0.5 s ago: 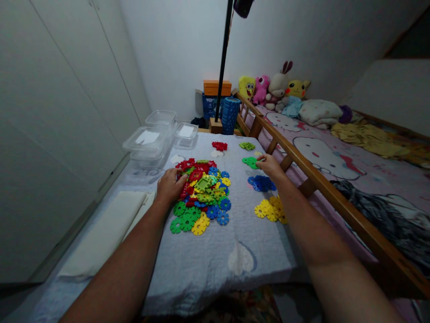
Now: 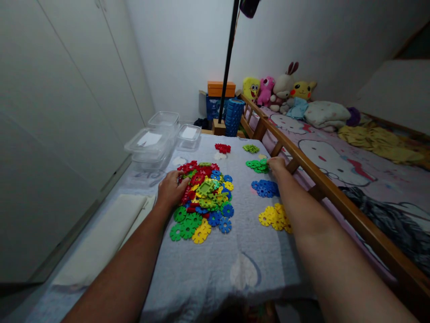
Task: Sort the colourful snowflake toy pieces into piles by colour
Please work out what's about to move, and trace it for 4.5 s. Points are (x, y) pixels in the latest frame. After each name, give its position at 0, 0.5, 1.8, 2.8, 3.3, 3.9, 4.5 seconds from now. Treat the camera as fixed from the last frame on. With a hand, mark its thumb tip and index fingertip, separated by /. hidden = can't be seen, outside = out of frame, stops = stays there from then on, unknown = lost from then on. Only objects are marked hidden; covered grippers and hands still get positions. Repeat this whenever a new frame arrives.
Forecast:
heap of mixed-colour snowflake pieces: (204, 197) (204, 197) (204, 197) (205, 193) (208, 188) stops
lime green snowflake piece: hidden hidden (222, 182) (228, 188) (229, 188) (233, 179) (236, 177)
left hand: (187, 179)/(185, 175) (187, 179)/(185, 175) (190, 176)/(188, 172) (214, 231)/(204, 195) (216, 206)/(205, 178) (237, 239)/(231, 201) (231, 210)/(227, 187)

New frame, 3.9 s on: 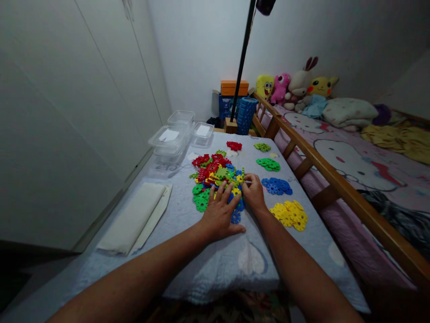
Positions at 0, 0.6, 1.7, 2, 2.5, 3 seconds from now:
lime green snowflake piece: (243, 174) (247, 173) (269, 150) (267, 150) (269, 153) hidden
left hand: (246, 230)/(241, 195) (241, 204)/(238, 182) (204, 163)/(202, 162) (204, 162)/(203, 162) (204, 162)/(202, 162) (201, 160)/(201, 161)
right hand: (244, 184)/(243, 180) (246, 182)/(246, 180) (272, 156)/(271, 153) (270, 156)/(269, 154) (272, 159)/(270, 161) (259, 155)/(256, 155)

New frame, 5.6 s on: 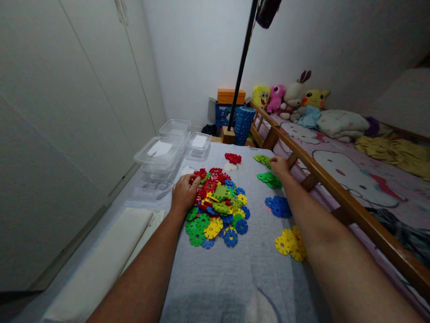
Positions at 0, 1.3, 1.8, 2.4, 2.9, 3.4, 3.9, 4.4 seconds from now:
red snowflake piece: (216, 171) (215, 171) (242, 154) (240, 160) (239, 161) (238, 161) hidden hidden
red snowflake piece: hidden hidden hidden hidden (220, 177) (220, 177) (241, 165) (238, 162)
right hand: (271, 164)/(267, 162) (215, 173)/(215, 167) (243, 156)/(245, 154) (242, 164)/(241, 161) (238, 167)/(236, 162) (227, 178)/(223, 176) (240, 168)/(239, 165) (238, 172)/(234, 166)

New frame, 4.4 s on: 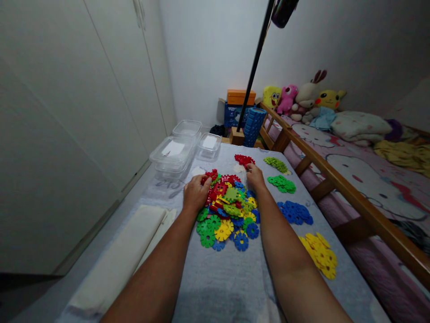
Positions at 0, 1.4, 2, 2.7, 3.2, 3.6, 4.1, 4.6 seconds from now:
red snowflake piece: hidden (236, 172) (243, 162) (239, 161) hidden hidden hidden hidden
red snowflake piece: hidden hidden hidden hidden (226, 179) (239, 164) hidden hidden
right hand: (248, 174)/(243, 167) (239, 173)/(240, 171) (244, 164)/(243, 164) (241, 164)/(236, 164) (230, 180)/(230, 178) (240, 174)/(240, 172) (235, 180)/(235, 178) unknown

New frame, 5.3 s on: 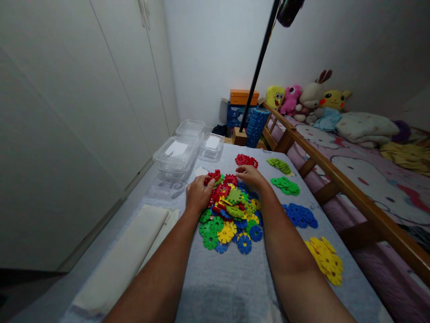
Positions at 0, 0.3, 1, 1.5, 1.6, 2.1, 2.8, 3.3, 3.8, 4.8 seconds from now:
red snowflake piece: (231, 179) (231, 178) (251, 162) (248, 164) (247, 164) hidden hidden hidden hidden hidden
red snowflake piece: hidden hidden hidden hidden hidden hidden (231, 181) (231, 181) (231, 181) (250, 162)
right hand: (240, 174)/(237, 173) (235, 181)/(235, 180) (254, 163)/(254, 161) (251, 167)/(248, 164) (251, 167)/(247, 163) (241, 168)/(239, 168) (250, 170)/(249, 169) (254, 171)/(252, 167) (244, 171)/(240, 169) (254, 163)/(257, 162)

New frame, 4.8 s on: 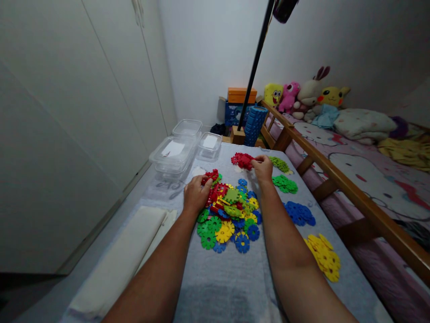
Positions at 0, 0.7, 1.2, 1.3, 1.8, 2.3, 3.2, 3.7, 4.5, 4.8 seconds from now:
blue snowflake piece: (243, 182) (243, 182) (243, 182) (243, 182) (243, 182) (243, 182) (245, 181) (297, 201) (292, 206) hidden
right hand: (252, 162)/(254, 160) (251, 167)/(249, 164) (245, 169)/(245, 160) (244, 168)/(244, 159) (242, 163)/(241, 156) (250, 169)/(245, 166) (248, 181)/(248, 180) (301, 202)/(298, 200) (296, 205)/(292, 203) (263, 200)/(257, 198)

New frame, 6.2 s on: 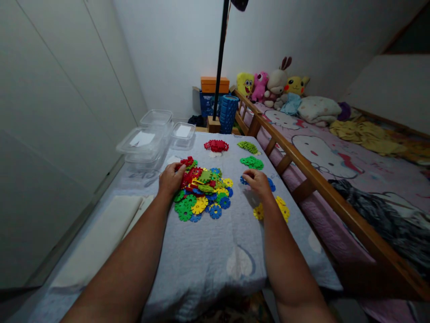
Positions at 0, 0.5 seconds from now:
right hand: (243, 176)/(242, 177) (256, 178)/(253, 176)

